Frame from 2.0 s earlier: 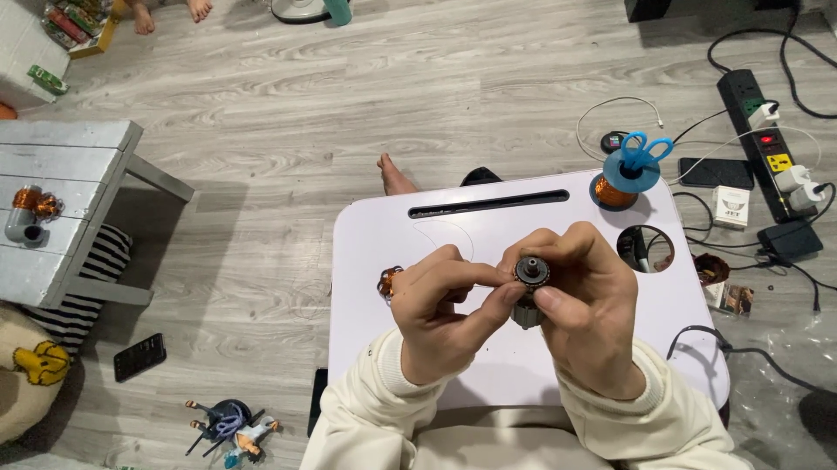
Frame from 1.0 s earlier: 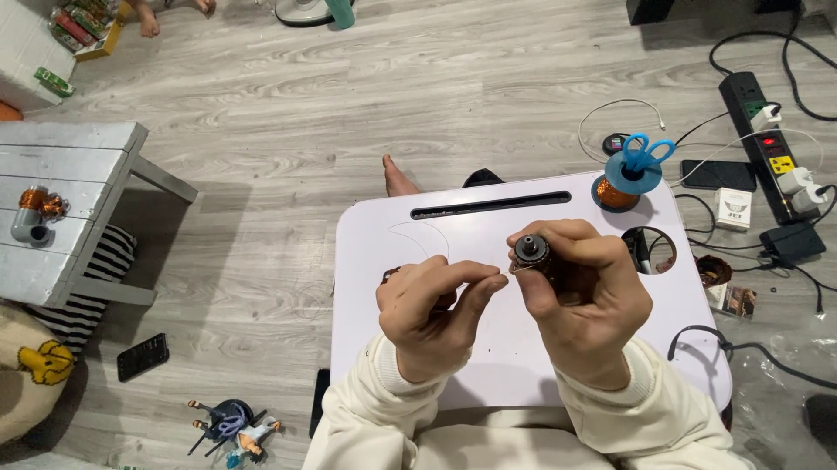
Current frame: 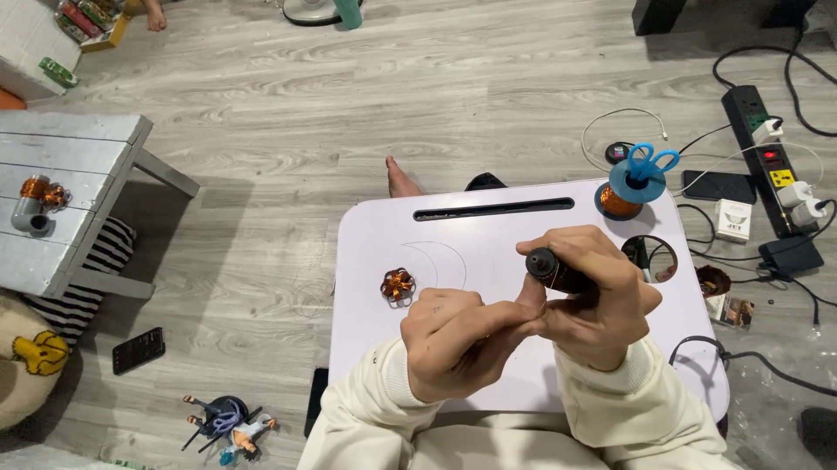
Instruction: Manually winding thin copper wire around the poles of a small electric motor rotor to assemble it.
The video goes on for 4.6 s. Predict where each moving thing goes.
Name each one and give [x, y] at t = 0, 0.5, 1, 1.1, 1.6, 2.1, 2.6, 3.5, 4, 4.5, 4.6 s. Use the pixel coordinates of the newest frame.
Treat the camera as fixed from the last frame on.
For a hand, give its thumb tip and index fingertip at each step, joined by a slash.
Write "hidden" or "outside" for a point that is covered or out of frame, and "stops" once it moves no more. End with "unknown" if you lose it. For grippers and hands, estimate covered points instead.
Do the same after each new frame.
small dark motor rotor: [557, 273] [532, 271] [521, 276] [520, 279] [522, 280] [543, 282] [562, 275] [548, 288] stops
thin copper wire strand: [541, 311] [534, 313] [538, 317] [540, 321] [538, 327] [537, 323] [536, 308] [527, 293] [532, 291] [532, 283] [533, 283]
left hand: [542, 317]/[523, 312] [534, 323]/[524, 318] [541, 335]/[530, 331] [541, 335]/[530, 334] [539, 339]/[528, 339] [536, 335]/[529, 334] [534, 311]/[521, 310] [526, 297]/[512, 293] [530, 295]/[517, 290] stops
right hand: [513, 331]/[555, 252] [514, 307]/[548, 273] [492, 282]/[519, 281] [491, 280]/[528, 280] [490, 283]/[528, 275] [503, 292]/[559, 276] [532, 291]/[589, 256] [552, 296]/[575, 259] [565, 296]/[572, 256] stops

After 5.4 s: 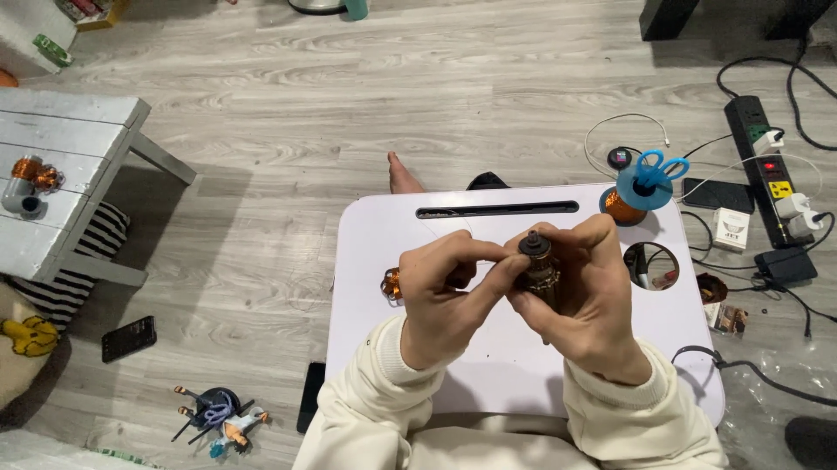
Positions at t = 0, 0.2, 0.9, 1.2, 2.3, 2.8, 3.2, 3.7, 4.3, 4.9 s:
small dark motor rotor: [540, 269] [541, 272] [546, 269] [546, 268] [557, 279] [559, 279] [565, 281] [540, 260] [560, 275] [564, 278]
thin copper wire strand: [522, 257] [522, 258] [527, 268] [526, 266] [540, 274] [543, 275] [551, 281] [528, 261] [543, 272] [548, 278]
left hand: [523, 266]/[509, 265] [522, 267]/[511, 263] [529, 274]/[513, 268] [531, 273]/[514, 267] [541, 275]/[534, 268] [541, 275]/[537, 272] [548, 282]/[545, 279] [528, 262]/[523, 260] [544, 272]/[537, 269] [548, 279]/[544, 274]
right hand: [518, 302]/[554, 246] [516, 303]/[552, 239] [527, 298]/[552, 245] [535, 294]/[550, 241] [571, 281]/[543, 260] [565, 285]/[537, 265] [554, 296]/[538, 273] [535, 272]/[522, 232] [568, 284]/[537, 259] [557, 293]/[536, 269]

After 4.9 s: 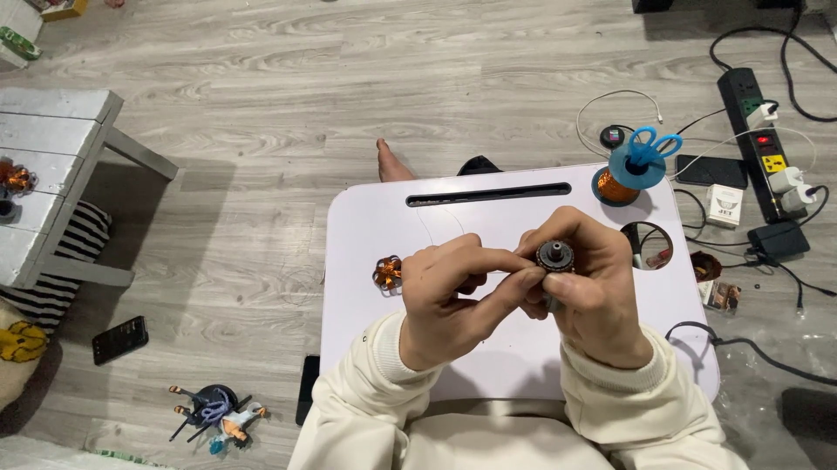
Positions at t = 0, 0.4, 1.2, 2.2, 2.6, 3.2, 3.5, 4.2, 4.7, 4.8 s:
small dark motor rotor: [555, 266] [529, 263] [547, 265] [548, 268] [532, 254] [555, 270] [556, 273] [555, 275] [563, 284] [564, 283]
thin copper wire strand: [538, 268] [515, 259] [535, 267] [533, 271] [523, 253] [542, 274] [543, 277] [545, 278] [550, 286] [552, 286]
left hand: [537, 269]/[533, 264] [512, 259]/[507, 258] [535, 268]/[528, 265] [534, 272]/[527, 267] [524, 250]/[516, 251] [542, 273]/[538, 271] [542, 274]/[538, 271] [545, 278]/[538, 272] [549, 287]/[543, 282] [550, 288]/[545, 282]
right hand: [547, 282]/[526, 257] [541, 261]/[519, 233] [558, 273]/[525, 244] [534, 298]/[533, 249] [547, 263]/[516, 222] [555, 286]/[527, 259] [554, 290]/[529, 262] [559, 292]/[548, 253] [566, 304]/[553, 263] [565, 303]/[555, 264]

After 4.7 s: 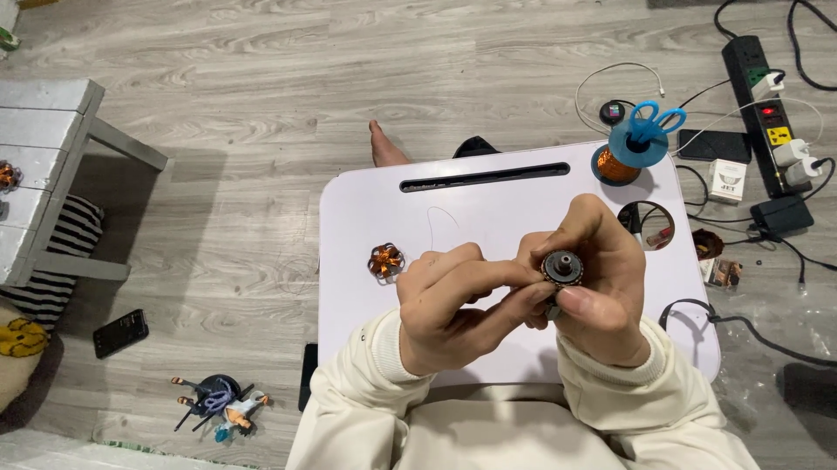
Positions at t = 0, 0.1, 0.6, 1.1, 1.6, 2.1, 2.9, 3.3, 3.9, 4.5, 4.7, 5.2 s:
small dark motor rotor: [561, 275] [562, 275] [560, 278] [561, 277] [560, 278] [542, 282] [539, 268] [537, 269] [544, 269] stops
thin copper wire strand: [547, 281] [548, 280] [547, 283] [548, 282] [545, 284] [526, 277] [527, 278] [526, 279] [528, 283] [528, 281] stops
left hand: [545, 281]/[539, 276] [546, 281]/[540, 276] [546, 287]/[540, 278] [546, 287]/[540, 278] [548, 285]/[538, 280] [526, 274]/[519, 275] [526, 272]/[521, 274] [528, 277]/[523, 275] [529, 275]/[520, 280] [531, 277]/[525, 278] [530, 278]/[523, 280] [537, 276]/[527, 278]
right hand: [564, 298]/[550, 253] [562, 296]/[552, 254] [565, 299]/[547, 258] [565, 294]/[552, 256] [564, 301]/[545, 257] [546, 286]/[531, 249] [543, 283]/[522, 242] [550, 289]/[527, 247] [541, 283]/[528, 245] [546, 286]/[529, 247] [550, 287]/[530, 245] [561, 275]/[538, 243]

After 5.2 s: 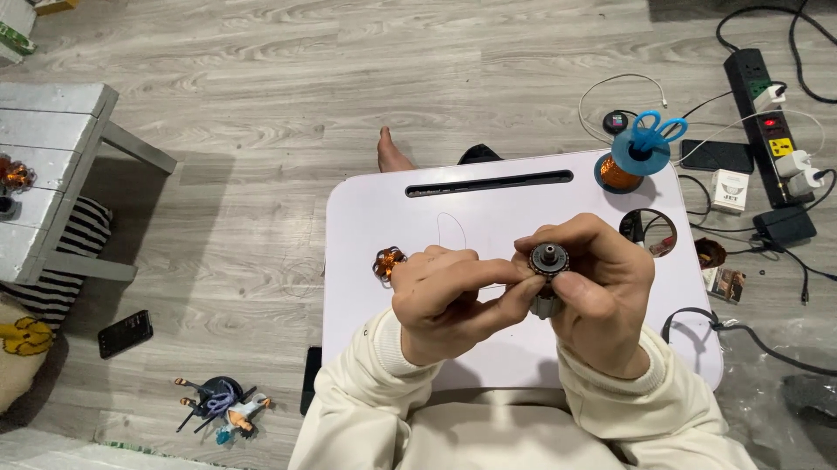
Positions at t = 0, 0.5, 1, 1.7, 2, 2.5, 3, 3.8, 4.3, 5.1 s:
small dark motor rotor: [548, 273] [551, 278] [550, 278] [547, 268] [548, 267] [528, 236] [527, 246] [523, 255] stops
thin copper wire strand: [534, 277] [530, 275] [523, 267] [530, 261] [532, 262] [511, 237] [503, 243] [495, 251] stops
left hand: [538, 276]/[528, 278] [526, 286]/[519, 276] [520, 277]/[513, 271] [536, 264]/[532, 258] [539, 265]/[536, 261] [519, 240]/[514, 238] [508, 245]/[499, 245] [502, 255]/[491, 254] [498, 256]/[488, 255] [499, 267]/[485, 259]
right hand: [563, 276]/[539, 245] [554, 295]/[544, 242] [537, 290]/[537, 243] [554, 267]/[536, 234] [554, 269]/[538, 238] [516, 254]/[501, 205] [501, 268]/[526, 211] [510, 278]/[509, 220] [520, 282]/[509, 225] [502, 288]/[526, 243]

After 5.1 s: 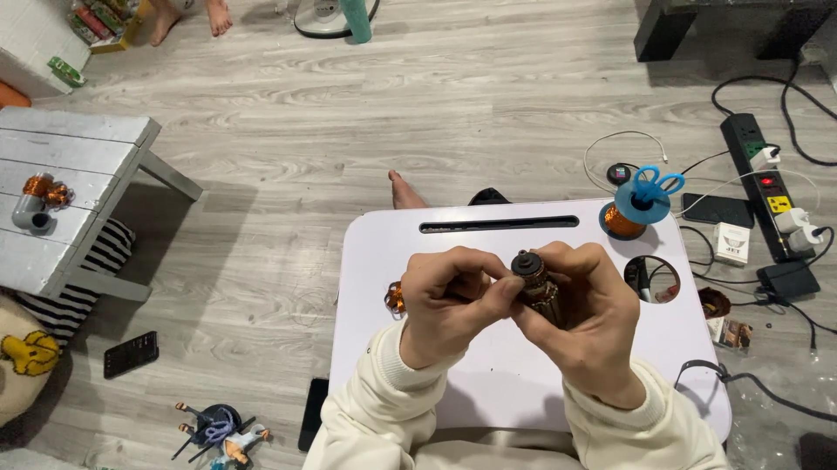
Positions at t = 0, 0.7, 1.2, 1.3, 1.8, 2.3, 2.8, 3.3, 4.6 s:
small dark motor rotor: [536, 286] [546, 298] [548, 298] [547, 298] [548, 294] [550, 295] [551, 299] [545, 290] [542, 280]
thin copper wire strand: [514, 278] [522, 285] [522, 285] [523, 285] [534, 291] [537, 293] [538, 296] [524, 278] [525, 266]
left hand: [516, 290]/[504, 282] [527, 291]/[521, 289] [524, 293]/[518, 288] [523, 292]/[520, 288] [537, 308]/[524, 293] [550, 301]/[543, 298] [550, 306]/[540, 303] [529, 285]/[523, 282] [533, 272]/[527, 266]
right hand: [517, 312]/[541, 270] [536, 324]/[541, 291] [545, 322]/[542, 288] [544, 322]/[536, 284] [564, 302]/[538, 279] [563, 303]/[544, 284] [558, 304]/[540, 286] [535, 311]/[537, 264] [548, 278]/[525, 251]

